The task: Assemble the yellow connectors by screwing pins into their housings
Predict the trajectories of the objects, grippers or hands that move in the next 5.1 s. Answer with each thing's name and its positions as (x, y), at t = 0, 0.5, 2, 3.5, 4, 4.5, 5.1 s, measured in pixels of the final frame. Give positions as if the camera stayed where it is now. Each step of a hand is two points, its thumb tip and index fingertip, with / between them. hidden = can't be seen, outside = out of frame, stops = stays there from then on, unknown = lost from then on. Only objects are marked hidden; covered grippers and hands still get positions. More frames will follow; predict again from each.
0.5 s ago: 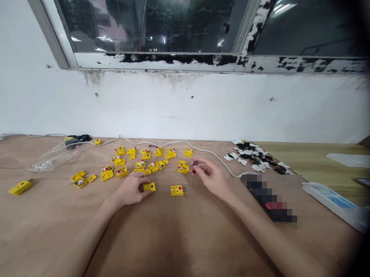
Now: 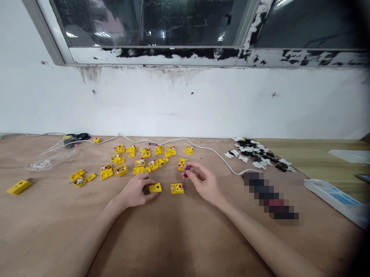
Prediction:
purple and red screwdriver: (187, 172) (188, 172) (186, 180) (181, 180) (183, 177) (181, 166) (176, 170)
yellow connector cover: (155, 188) (159, 187) (177, 187) stops
left hand: (157, 194)/(158, 186) (161, 193)/(161, 186) (179, 195)/(179, 185) stops
right hand: (188, 171)/(185, 165) (188, 172)/(186, 165) (179, 184)/(178, 186) (177, 187)/(176, 188) (175, 184)/(176, 186) (180, 163)/(176, 156) (175, 169)/(172, 167)

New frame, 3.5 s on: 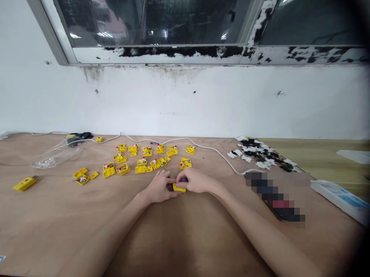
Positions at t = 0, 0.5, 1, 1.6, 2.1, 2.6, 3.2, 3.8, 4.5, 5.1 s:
purple and red screwdriver: (183, 179) (184, 176) (183, 165) (178, 169) (178, 168) (179, 169) (180, 169) stops
right hand: (178, 186)/(178, 187) (177, 183)/(177, 185) (182, 162)/(178, 155) (177, 168)/(174, 166) (178, 166)/(173, 160) (178, 169)/(172, 162) (178, 168)/(170, 161) (179, 168)/(172, 158) (179, 168)/(173, 163) (178, 169)/(173, 167)

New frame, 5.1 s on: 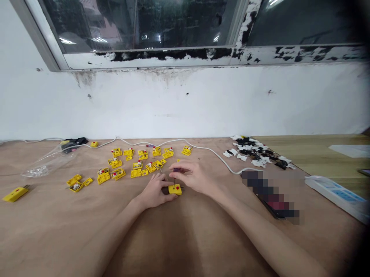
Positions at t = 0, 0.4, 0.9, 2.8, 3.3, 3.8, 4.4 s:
purple and red screwdriver: (176, 172) (177, 176) hidden hidden hidden (178, 162) (190, 186)
right hand: (172, 173)/(167, 170) (184, 174)/(179, 179) (181, 180)/(180, 181) (178, 182)/(179, 185) (176, 182)/(178, 181) (176, 169)/(182, 174) (180, 188)/(182, 193)

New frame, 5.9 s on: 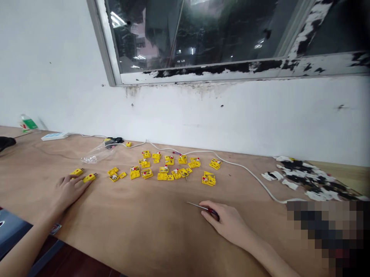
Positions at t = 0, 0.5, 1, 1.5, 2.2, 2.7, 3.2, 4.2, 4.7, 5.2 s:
purple and red screwdriver: (208, 210) (209, 210) (210, 209) (214, 210) (229, 197) (233, 196) stops
yellow connector base with pins and red switch: (89, 179) (82, 174) stops
yellow connector cover: (89, 177) (82, 172) stops
yellow connector cover: (114, 177) (114, 177) hidden hidden (204, 217) (201, 214) (203, 215) (211, 206) (204, 206) (209, 235)
empty yellow connector base: (113, 172) (113, 172) (118, 178) (123, 186) (199, 198) stops
small square yellow cap: (123, 175) (123, 175) (123, 175) (129, 196) (211, 217) (213, 216) (217, 214) (218, 210) stops
small red and white switch: hidden hidden hidden hidden hidden (202, 215) (205, 215) (193, 212) (191, 205) (191, 205)
left hand: (90, 179)/(86, 174) (84, 174)/(81, 170) (122, 180)/(123, 169) (126, 200)/(133, 189) (208, 226)/(216, 206) (195, 221)/(200, 207) (195, 221)/(198, 210) (196, 220)/(198, 207) (198, 211)/(200, 198) (206, 247)/(207, 231)
right hand: (204, 211)/(200, 208) (204, 211)/(200, 208) (205, 211)/(200, 208) (204, 211)/(199, 208) (221, 200)/(215, 195) (211, 223)/(208, 211) (205, 227)/(203, 211) (212, 212)/(205, 199) (206, 216)/(207, 201) (219, 204)/(215, 202)

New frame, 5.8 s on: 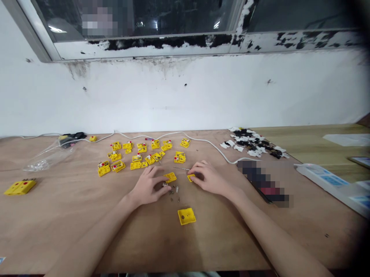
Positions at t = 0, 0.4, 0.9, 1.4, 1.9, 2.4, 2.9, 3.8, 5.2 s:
yellow connector cover: (187, 216) (185, 217) (195, 167) (208, 177) (208, 170) stops
empty yellow connector base: (170, 178) (155, 174) (179, 204) (184, 216) stops
left hand: (170, 189)/(170, 182) (157, 178)/(154, 176) (179, 212)/(182, 200) (170, 198)/(174, 191) (164, 186)/(165, 184) (162, 186)/(163, 184) (165, 185)/(167, 185) (165, 186)/(165, 185) (164, 185)/(166, 182)
right hand: (190, 178)/(188, 177) (188, 224)/(179, 209) (199, 170)/(196, 164) (203, 175)/(201, 168) (206, 164)/(203, 161) (194, 169)/(189, 168) (173, 184)/(169, 184) (180, 174)/(178, 176) (197, 168)/(194, 167)

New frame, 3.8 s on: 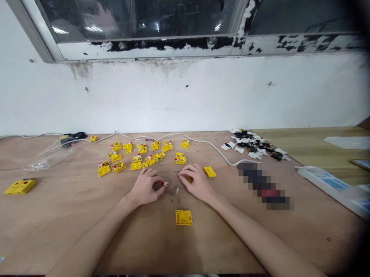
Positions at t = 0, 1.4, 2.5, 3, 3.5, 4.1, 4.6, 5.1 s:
purple and red screwdriver: hidden (192, 171) (190, 202) (190, 183) (191, 176) (198, 169) (189, 176) (177, 180)
empty yellow connector base: (184, 218) (184, 218) (184, 218) (176, 217) stops
small red and white switch: (165, 183) hidden hidden hidden (157, 173) stops
small white cylindrical fuse: (177, 190) (177, 190) (177, 190) (174, 193) (185, 209) (180, 198) (160, 184) (153, 183)
left hand: (166, 187)/(165, 185) (165, 186)/(166, 183) (160, 190)/(164, 189) (173, 201)/(174, 196) (181, 218)/(182, 212) (173, 208)/(172, 203) (157, 188)/(156, 185) (153, 187)/(153, 185)
right hand: (181, 175)/(179, 177) (198, 170)/(195, 168) (192, 234)/(186, 212) (182, 204)/(180, 189) (190, 176)/(183, 172) (195, 171)/(195, 165) (187, 177)/(190, 172) (176, 182)/(180, 178)

